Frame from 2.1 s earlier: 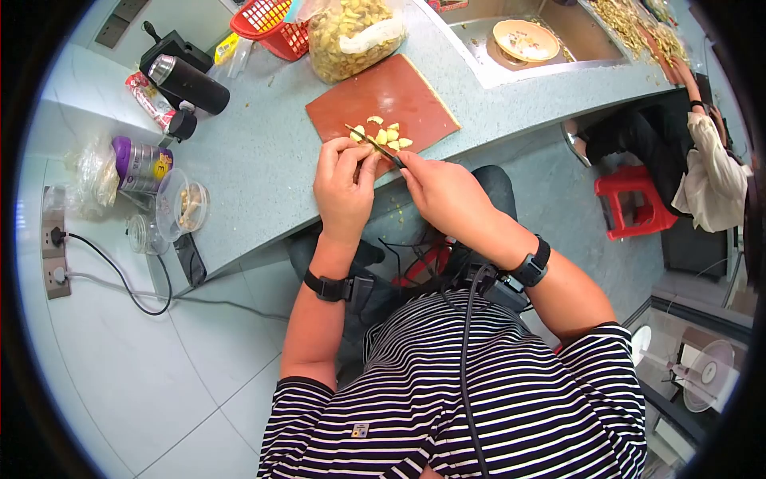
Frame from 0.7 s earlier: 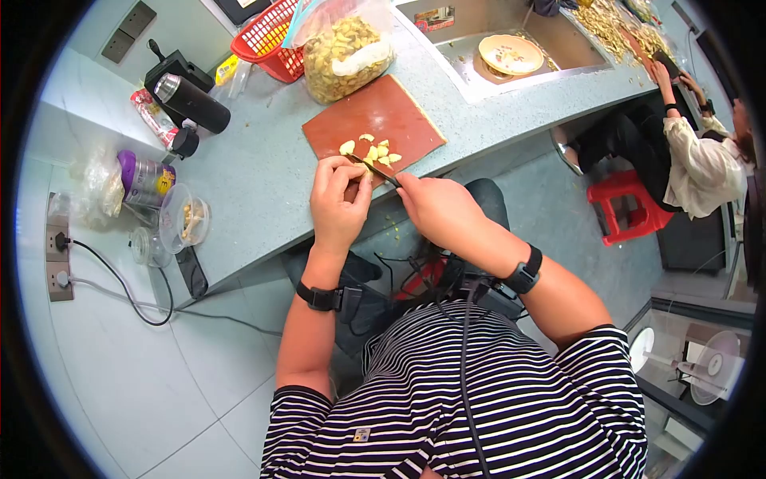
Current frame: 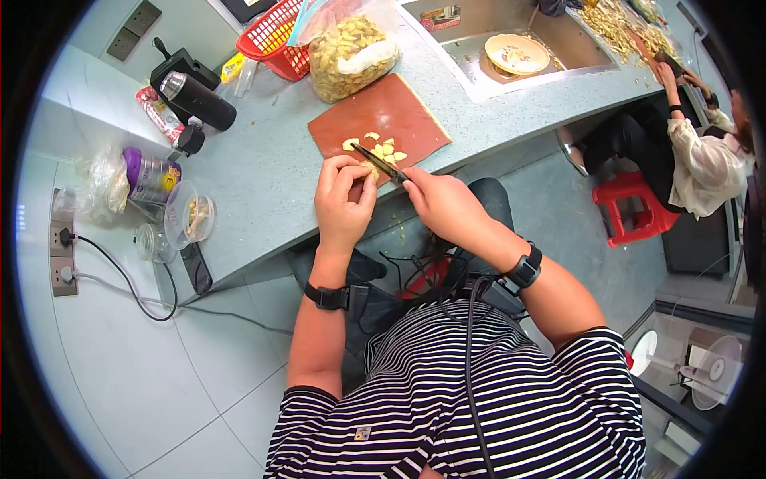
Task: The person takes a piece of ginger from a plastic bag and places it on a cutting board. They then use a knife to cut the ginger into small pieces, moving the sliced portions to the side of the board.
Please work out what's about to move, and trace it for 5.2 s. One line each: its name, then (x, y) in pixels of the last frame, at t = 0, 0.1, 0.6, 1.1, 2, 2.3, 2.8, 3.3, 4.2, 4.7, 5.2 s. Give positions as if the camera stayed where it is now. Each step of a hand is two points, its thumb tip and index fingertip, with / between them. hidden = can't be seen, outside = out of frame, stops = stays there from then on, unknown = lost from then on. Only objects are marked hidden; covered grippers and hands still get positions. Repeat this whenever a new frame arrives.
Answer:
black kitchen knife: (383, 165) (391, 163) (393, 169) (392, 174) (384, 171) (389, 175) (391, 178) (387, 165) (396, 176) stops
right hand: (405, 187)/(405, 177) (412, 184)/(412, 175) (416, 194)/(414, 183) (418, 200)/(414, 187) (404, 195)/(406, 182) (412, 200)/(416, 189) (412, 201)/(415, 190) (409, 186)/(410, 177) (420, 200)/(416, 187) (409, 196)/(412, 187) (419, 195)/(419, 185)

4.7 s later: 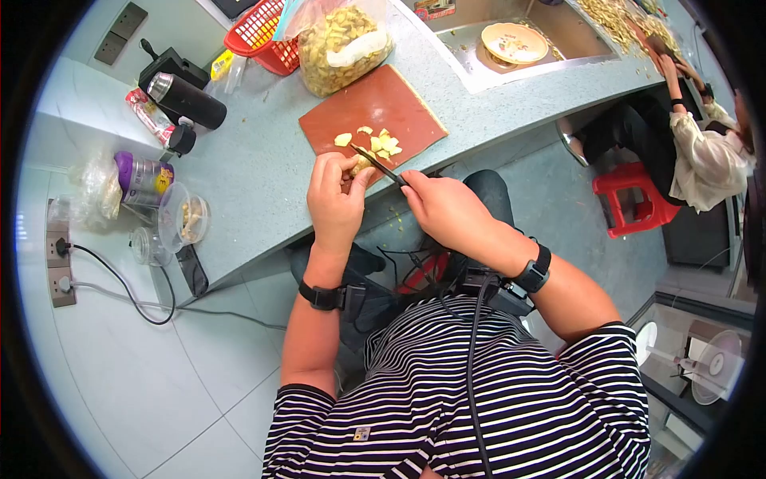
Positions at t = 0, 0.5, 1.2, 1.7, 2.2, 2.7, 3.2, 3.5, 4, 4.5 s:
black kitchen knife: (384, 169) (388, 170) (399, 170) (399, 176) (395, 175) (396, 173) (388, 168) (377, 159) (383, 164) (387, 170)
left hand: (369, 170)/(355, 165) (365, 168)/(354, 163) (365, 169)/(355, 163) (365, 168)/(355, 163) (365, 167)/(358, 155) (378, 172)/(358, 156) (373, 168)/(356, 158) (370, 168)/(357, 157) (353, 165)/(356, 154) (355, 164)/(354, 155)
right hand: (404, 193)/(407, 182) (414, 192)/(415, 181) (423, 199)/(405, 166) (427, 206)/(404, 174) (421, 205)/(401, 172) (419, 205)/(401, 172) (415, 201)/(396, 169) (403, 189)/(384, 160) (405, 189)/(387, 160) (414, 198)/(393, 167)

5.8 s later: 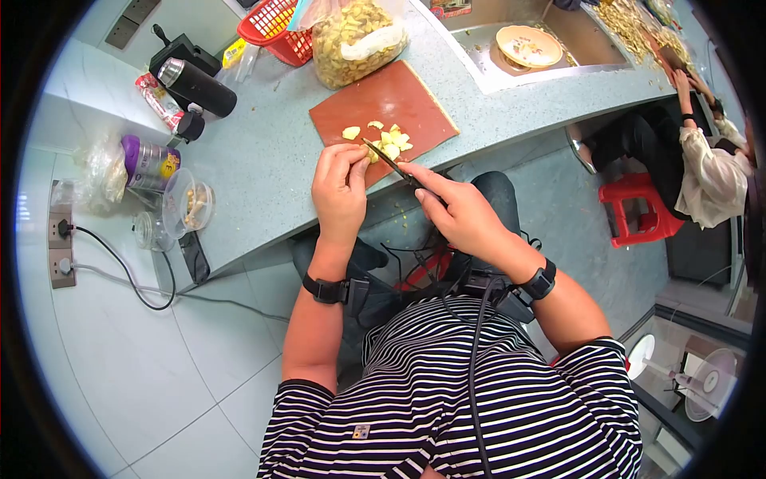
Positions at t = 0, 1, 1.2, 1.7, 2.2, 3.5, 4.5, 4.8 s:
right hand: (419, 197)/(402, 163) (418, 202)/(403, 170) (413, 198)/(395, 166) (416, 193)/(399, 165) (420, 196)/(401, 161) (406, 187)/(385, 155) (414, 187)/(401, 159) (418, 193)/(402, 160)

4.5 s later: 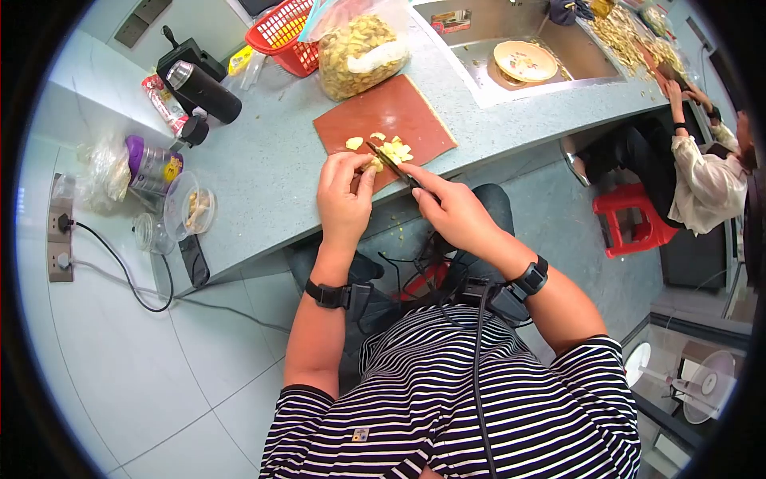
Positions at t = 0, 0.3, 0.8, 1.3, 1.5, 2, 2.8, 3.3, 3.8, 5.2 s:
black kitchen knife: (395, 169) (396, 170) (397, 177) (397, 176) (397, 174) (396, 178) (385, 167) (385, 167) (388, 168) (424, 145)
piece of ginger: (375, 165) (374, 165) (372, 165) (371, 165) (372, 163) (371, 164) (370, 164) (371, 166) (371, 167) (359, 161)
left hand: (371, 170)/(369, 161) (373, 168)/(369, 159) (374, 168)/(369, 161) (374, 167)/(368, 160) (376, 167)/(368, 161) (375, 167)/(368, 162) (374, 170)/(366, 162) (373, 169)/(366, 163) (367, 173)/(364, 165) (379, 130)/(374, 117)
right hand: (414, 196)/(402, 169) (418, 201)/(404, 169) (418, 207)/(401, 173) (415, 205)/(402, 171) (416, 207)/(403, 172) (416, 210)/(402, 173) (403, 196)/(389, 165) (404, 195)/(388, 164) (406, 193)/(391, 166) (443, 174)/(426, 153)

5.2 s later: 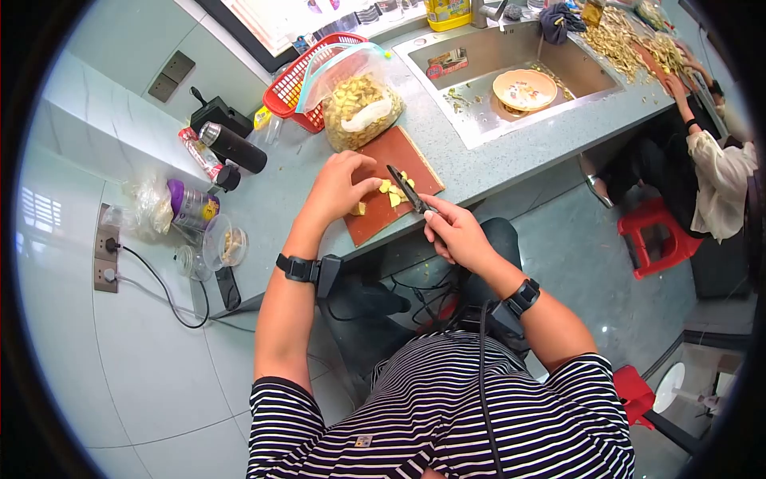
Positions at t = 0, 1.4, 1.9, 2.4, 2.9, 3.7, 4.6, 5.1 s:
black kitchen knife: (409, 192) (440, 162) (425, 146) (430, 152) (427, 155) (391, 208) (386, 216) (382, 216)
pile of ginger slices: (395, 189) (401, 190) (392, 186) (384, 183) (360, 170) stops
left hand: (372, 181)/(369, 169) (412, 203)/(409, 184) (382, 176)/(379, 168) (392, 193)/(388, 174) (358, 181)/(352, 160) (360, 214)/(355, 201) (361, 214)/(357, 208) (360, 214)/(356, 211)
right hand: (426, 216)/(414, 198) (451, 192)/(443, 172) (437, 175)/(430, 159) (440, 181)/(434, 166) (436, 184)/(431, 170) (411, 230)/(403, 215) (406, 234)/(400, 222) (395, 233)/(394, 218)

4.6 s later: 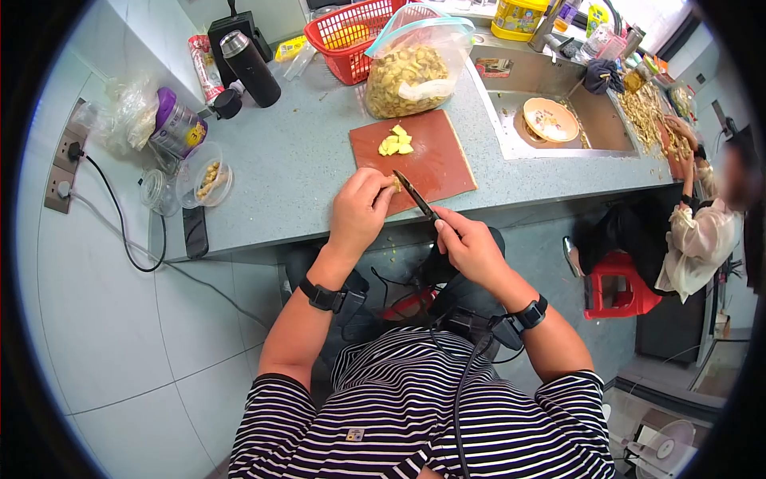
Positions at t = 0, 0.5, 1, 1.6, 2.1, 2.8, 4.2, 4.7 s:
black kitchen knife: (418, 199) (412, 197) (414, 204) (427, 200) (423, 214) (420, 204) stops
right hand: (437, 224)/(429, 210) (423, 220)/(422, 203) (428, 226)/(428, 212) (441, 225)/(437, 217) (439, 236)/(434, 220) (438, 233)/(433, 216) (439, 234)/(427, 202) (440, 241)/(429, 211)

